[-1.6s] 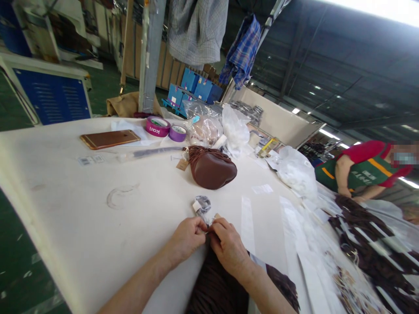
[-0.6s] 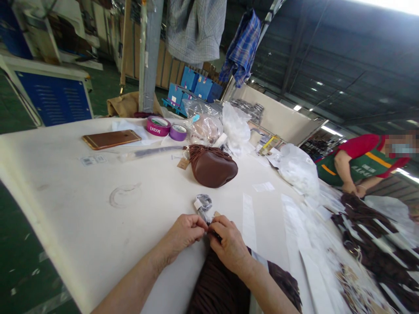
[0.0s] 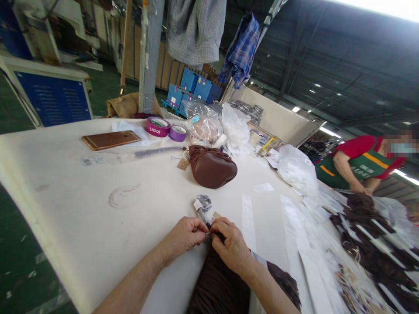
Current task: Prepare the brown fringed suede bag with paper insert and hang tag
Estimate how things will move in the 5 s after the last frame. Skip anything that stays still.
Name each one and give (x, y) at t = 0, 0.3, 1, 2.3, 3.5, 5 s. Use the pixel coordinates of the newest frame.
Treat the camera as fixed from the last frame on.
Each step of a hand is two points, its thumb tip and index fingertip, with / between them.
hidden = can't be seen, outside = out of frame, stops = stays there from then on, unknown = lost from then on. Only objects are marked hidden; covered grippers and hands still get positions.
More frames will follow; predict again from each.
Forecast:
brown fringed suede bag with white paper strip: (237, 283) (238, 284) (231, 272) (246, 300) (246, 300) (237, 299)
kraft paper hang tag: (217, 217) (217, 217) hidden (206, 263) (200, 252) (158, 237)
coiled strap in plastic wrap: (203, 206) (203, 206) (203, 206) (203, 206) (203, 206) (197, 213)
left hand: (205, 237)/(209, 236) (205, 238)/(207, 238) (203, 237)/(206, 237) (203, 249)/(201, 244) (204, 294)/(200, 259) (194, 216)/(182, 215)
right hand: (217, 237)/(210, 237) (219, 239)/(212, 238) (226, 226)/(211, 216) (205, 255)/(204, 253) (201, 255)/(201, 252) (228, 251)/(228, 237)

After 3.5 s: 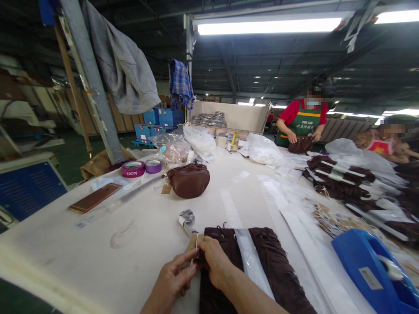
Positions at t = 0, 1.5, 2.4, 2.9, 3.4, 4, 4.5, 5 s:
brown fringed suede bag with white paper strip: (249, 270) (240, 268) (241, 262) (245, 263) (244, 260) (241, 263) (244, 258) (244, 256)
kraft paper hang tag: (194, 244) (160, 251) stops
coiled strap in plastic wrap: (187, 219) (187, 221) (189, 218) (189, 218) (189, 218) (196, 216) (222, 220) (226, 220)
left hand: (197, 263)/(197, 250) (185, 223)/(177, 228) (219, 233)/(220, 237) (206, 245)/(210, 249) (183, 239)/(187, 234) (198, 220)/(191, 225) (214, 224)/(216, 224) (221, 247)/(218, 222)
right hand: (195, 245)/(195, 244) (217, 235)/(216, 226) (244, 226)/(239, 225) (228, 237)/(224, 237) (218, 266)/(214, 260) (221, 248)/(220, 241) (226, 244)/(223, 241) (229, 242)/(228, 244)

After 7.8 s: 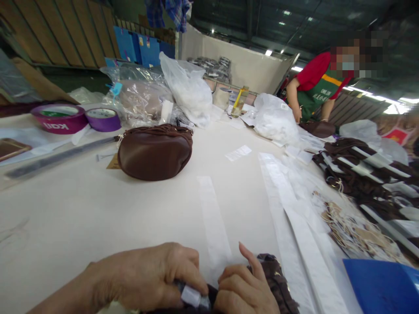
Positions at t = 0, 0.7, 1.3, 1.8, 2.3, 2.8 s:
brown fringed suede bag with white paper strip: (229, 295) (223, 299) (216, 303) (215, 302) (216, 302) outside
coiled strap in plastic wrap: (194, 297) (194, 306) (195, 313) hidden hidden hidden
left hand: (183, 311)/outside (171, 312)/outside outside (187, 298)/outside outside (198, 272)/(203, 244)
right hand: (223, 288)/(215, 306) (225, 293)/(214, 312) (228, 296)/(215, 310) (222, 291)/(217, 304) (220, 284)/(216, 298) (224, 261)/(221, 264)

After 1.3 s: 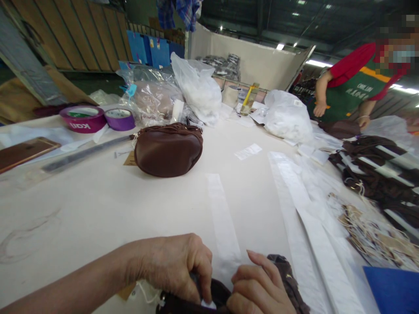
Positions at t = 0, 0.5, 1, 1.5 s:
brown fringed suede bag with white paper strip: (229, 297) (228, 295) (229, 296) outside
left hand: (196, 310)/outside (201, 289)/(210, 305) outside/(203, 305) (210, 267)/(215, 240)
right hand: (241, 291)/(228, 304) (235, 286)/(230, 298) (232, 279)/(229, 292) (236, 257)/(233, 260)

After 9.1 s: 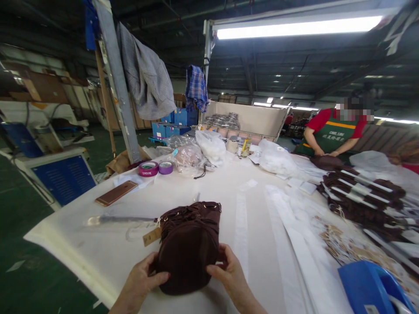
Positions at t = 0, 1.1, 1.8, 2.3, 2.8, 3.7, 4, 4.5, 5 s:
brown fringed suede bag with leather base: (189, 246) (197, 242) (199, 242) (202, 242) (205, 245) (206, 246) (206, 245) stops
left hand: (169, 270)/(169, 254) (175, 272)/(172, 255) (181, 251)/(166, 256) (182, 251)/(178, 247) (184, 251)/(174, 250) (180, 253)/(174, 250) (179, 250)/(171, 251) (179, 248)/(177, 246) (177, 246)/(172, 253)
right hand: (208, 265)/(212, 250) (216, 246)/(218, 241) (217, 247)/(220, 239) (217, 246)/(224, 246) (224, 256)/(228, 251) (228, 257)/(234, 248) (231, 256)/(236, 252) (230, 252)/(237, 255) (235, 254)/(240, 255)

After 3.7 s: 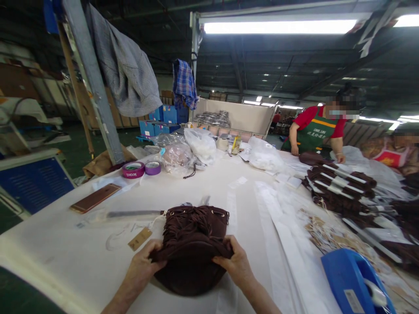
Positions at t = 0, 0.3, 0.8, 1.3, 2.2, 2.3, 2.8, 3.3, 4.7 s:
brown fringed suede bag with leather base: (194, 248) (193, 247) (194, 243) (194, 244) (192, 242) (192, 239) (192, 238) stops
left hand: (165, 257)/(159, 256) (165, 255)/(155, 256) (165, 253)/(163, 251) (162, 250)/(156, 259) (152, 256)/(171, 245) (153, 256)/(166, 240) (200, 262)/(206, 248) (194, 271)/(201, 258) (194, 273)/(202, 256)
right hand: (216, 257)/(222, 247) (220, 256)/(225, 251) (219, 251)/(226, 253) (224, 253)/(228, 254) (222, 257)/(216, 262) (221, 256)/(216, 261) (221, 257)/(217, 263) (227, 264)/(221, 264) (192, 270)/(186, 254)

